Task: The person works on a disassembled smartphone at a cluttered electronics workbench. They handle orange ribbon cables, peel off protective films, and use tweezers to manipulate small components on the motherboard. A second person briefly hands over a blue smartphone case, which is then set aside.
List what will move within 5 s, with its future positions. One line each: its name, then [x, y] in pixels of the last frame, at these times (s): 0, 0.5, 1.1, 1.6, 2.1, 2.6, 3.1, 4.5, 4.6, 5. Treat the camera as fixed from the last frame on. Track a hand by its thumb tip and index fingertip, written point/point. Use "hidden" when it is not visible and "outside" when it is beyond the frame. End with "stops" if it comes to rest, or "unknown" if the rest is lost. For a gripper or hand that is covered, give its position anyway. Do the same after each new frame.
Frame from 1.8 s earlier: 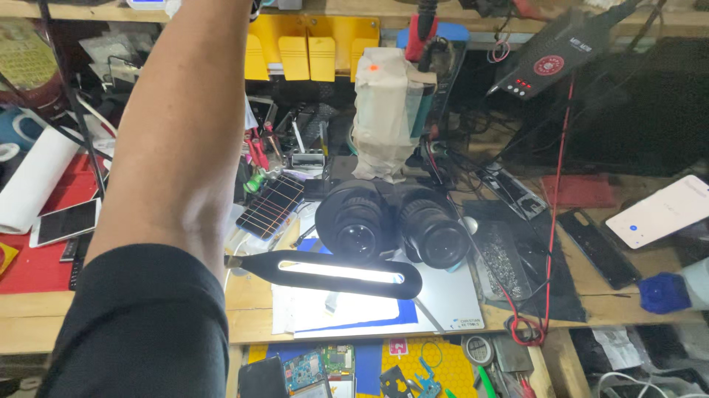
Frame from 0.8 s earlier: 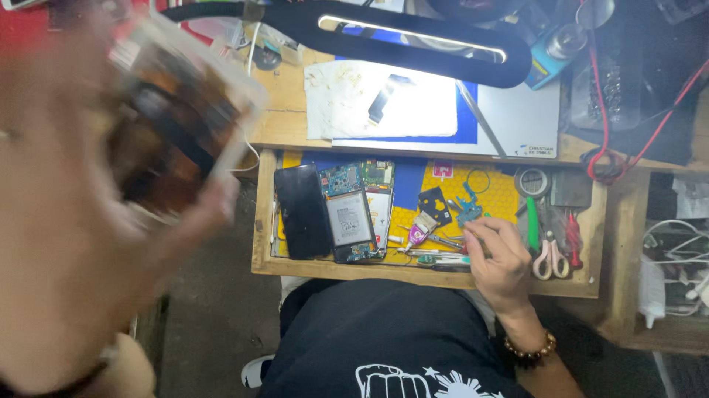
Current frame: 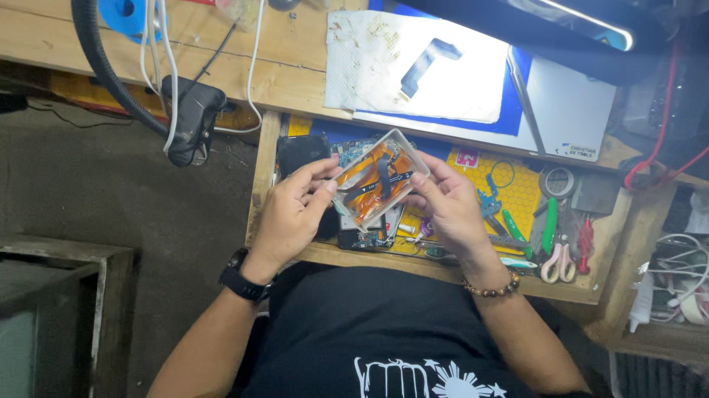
curved orange ribbon cable: hidden hidden [391, 167] [409, 174] [431, 183] [436, 175] [438, 168] [437, 164] [437, 164] [432, 167]
left hand: [337, 185]/[337, 160] [328, 190]/[336, 174] [337, 193]/[340, 173] [332, 192]/[337, 173] [334, 192]/[336, 172] [338, 186]/[335, 160] [367, 164]/[373, 142] [420, 142]/[418, 130] [419, 139]/[419, 132] [422, 142]/[424, 138]
right hand: [417, 176]/[407, 154] [430, 177]/[427, 163] [402, 171]/[401, 159] [429, 163]/[427, 151] [462, 163]/[463, 151] [473, 164]/[478, 152] [472, 167]/[478, 154] [473, 170]/[476, 158] [471, 171]/[475, 159] [463, 176]/[466, 163]

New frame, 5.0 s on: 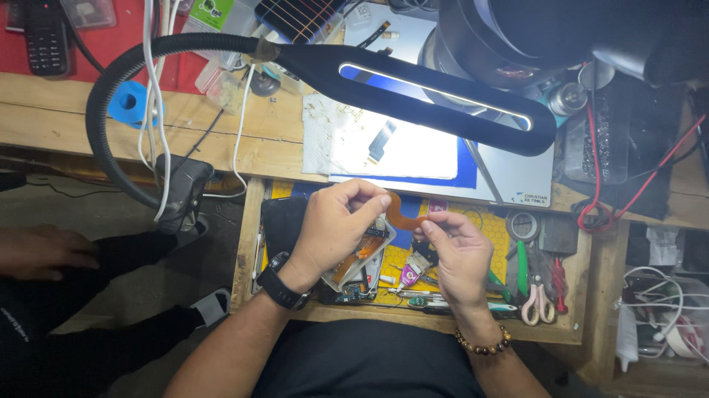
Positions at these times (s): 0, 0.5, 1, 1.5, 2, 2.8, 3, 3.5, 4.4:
small clear plastic box of ribbon cables: [359, 248] [359, 248] [359, 248] [350, 240] [352, 241] [351, 200] [331, 178] [266, 139] [279, 137]
curved orange ribbon cable: [401, 219] [378, 259] [374, 268] [394, 184] [414, 184] [403, 177] stops
left hand: [385, 200]/[387, 197] [363, 248]/[364, 245] [333, 280]/[320, 262] [327, 271]/[304, 238] [318, 263]/[317, 249] [307, 244]/[310, 239] [296, 221]/[297, 222] [241, 175]/[242, 176] [314, 276]/[276, 244]
right hand: [427, 225]/[429, 215] [402, 264]/[399, 249] [387, 288]/[387, 282] [404, 204]/[400, 194] [423, 210]/[432, 200] [384, 216]/[378, 180] [372, 191]/[362, 164] [387, 245]/[383, 220] [455, 256]/[452, 247]

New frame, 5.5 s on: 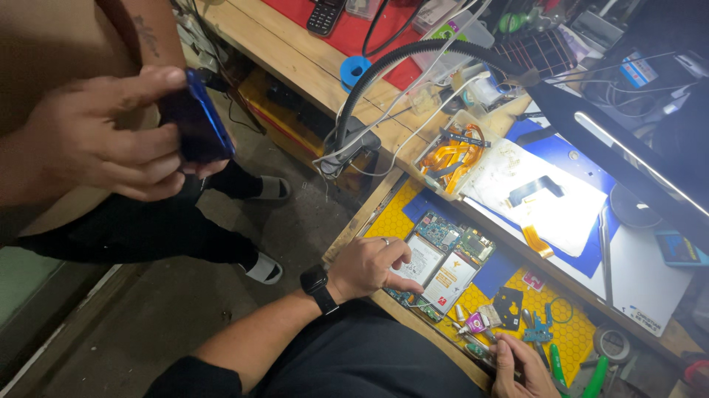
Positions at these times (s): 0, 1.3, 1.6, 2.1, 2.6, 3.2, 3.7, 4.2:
left hand: [420, 291]/[400, 261] [424, 298]/[406, 266] [401, 225]/[356, 163] [312, 186]/[214, 155] [422, 274]/[422, 268] [497, 281]/[503, 269] [515, 201]/[525, 195] [526, 222]/[532, 212]
right hand: [504, 345]/[506, 336] [505, 341]/[507, 334] [502, 341]/[504, 333] [506, 344]/[508, 337] [499, 344]/[503, 343] [513, 344]/[514, 335] [591, 276]/[601, 265] [543, 249]/[560, 237]

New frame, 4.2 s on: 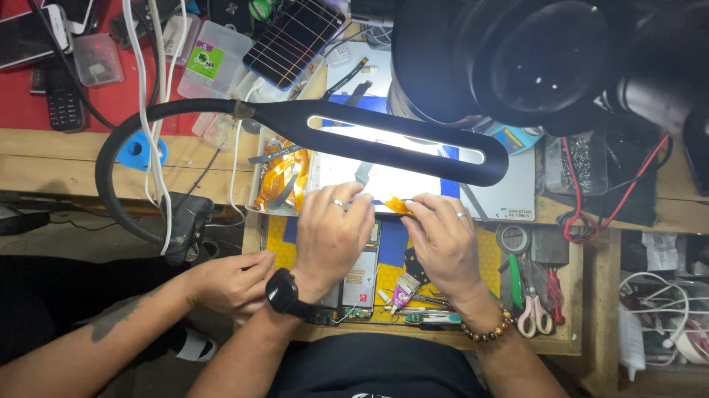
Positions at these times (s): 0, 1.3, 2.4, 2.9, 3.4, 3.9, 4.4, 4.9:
curved orange ribbon cable: [398, 206] [407, 204] [406, 204] [414, 203] [411, 199] [402, 202] [398, 207] [398, 210]
black flex cable: [363, 172] [363, 172] hidden [382, 186] [395, 198] [388, 206] hidden hidden
left hand: [374, 210]/[372, 198] [369, 220]/[371, 210] [361, 151]/[365, 142] [378, 156]/[375, 154] [389, 175]/[386, 166] [386, 184]/[384, 178] [386, 194]/[389, 186] [386, 194]/[389, 184]
right hand: [405, 219]/[409, 203] [414, 221]/[419, 213] [411, 218]/[418, 210] [422, 215]/[427, 208] [414, 211]/[421, 204] [407, 215]/[413, 208] [399, 221]/[406, 211] [408, 188]/[408, 178]

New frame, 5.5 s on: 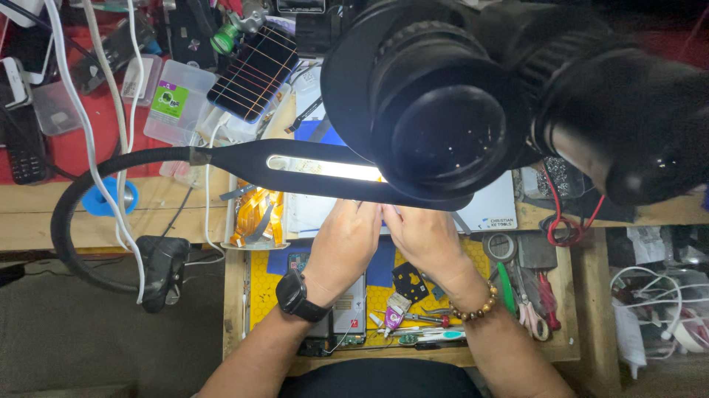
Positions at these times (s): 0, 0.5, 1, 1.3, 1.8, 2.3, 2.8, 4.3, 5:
curved orange ribbon cable: [388, 221] [392, 213] [392, 192] [393, 179] [418, 207] [402, 204] hidden hidden hidden
left hand: [378, 212]/[379, 202] [374, 217]/[381, 199] [375, 214]/[382, 195] [376, 212]/[384, 195] [381, 213]/[386, 200] [382, 213]/[388, 195] [381, 215]/[385, 197] [386, 223]/[387, 203] [379, 229]/[379, 204]
right hand: [385, 204]/[386, 196] [385, 217]/[386, 196] [389, 216]/[386, 197] [402, 214]/[397, 200] [423, 215]/[436, 182] [402, 208]/[401, 191] [397, 208]/[394, 196] [394, 214]/[388, 197] [383, 213]/[380, 194]

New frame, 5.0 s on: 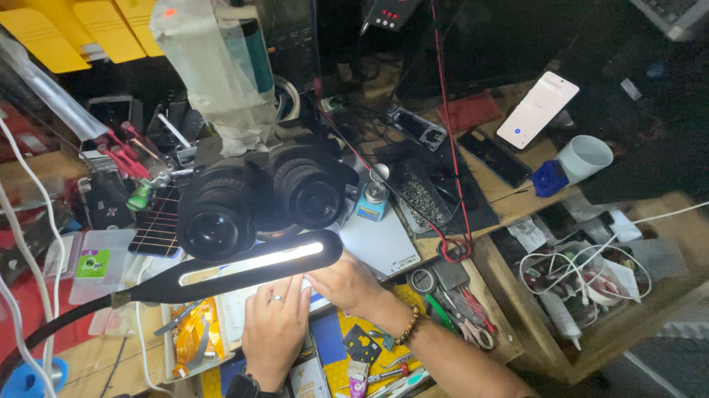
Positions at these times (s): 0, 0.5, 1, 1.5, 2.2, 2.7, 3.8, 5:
left hand: [308, 293]/[300, 271] [300, 298]/[291, 277] [297, 298]/[289, 279] [297, 299]/[287, 280] [295, 291]/[290, 275] [289, 292]/[287, 280] [291, 298]/[288, 273] [293, 298]/[289, 275]

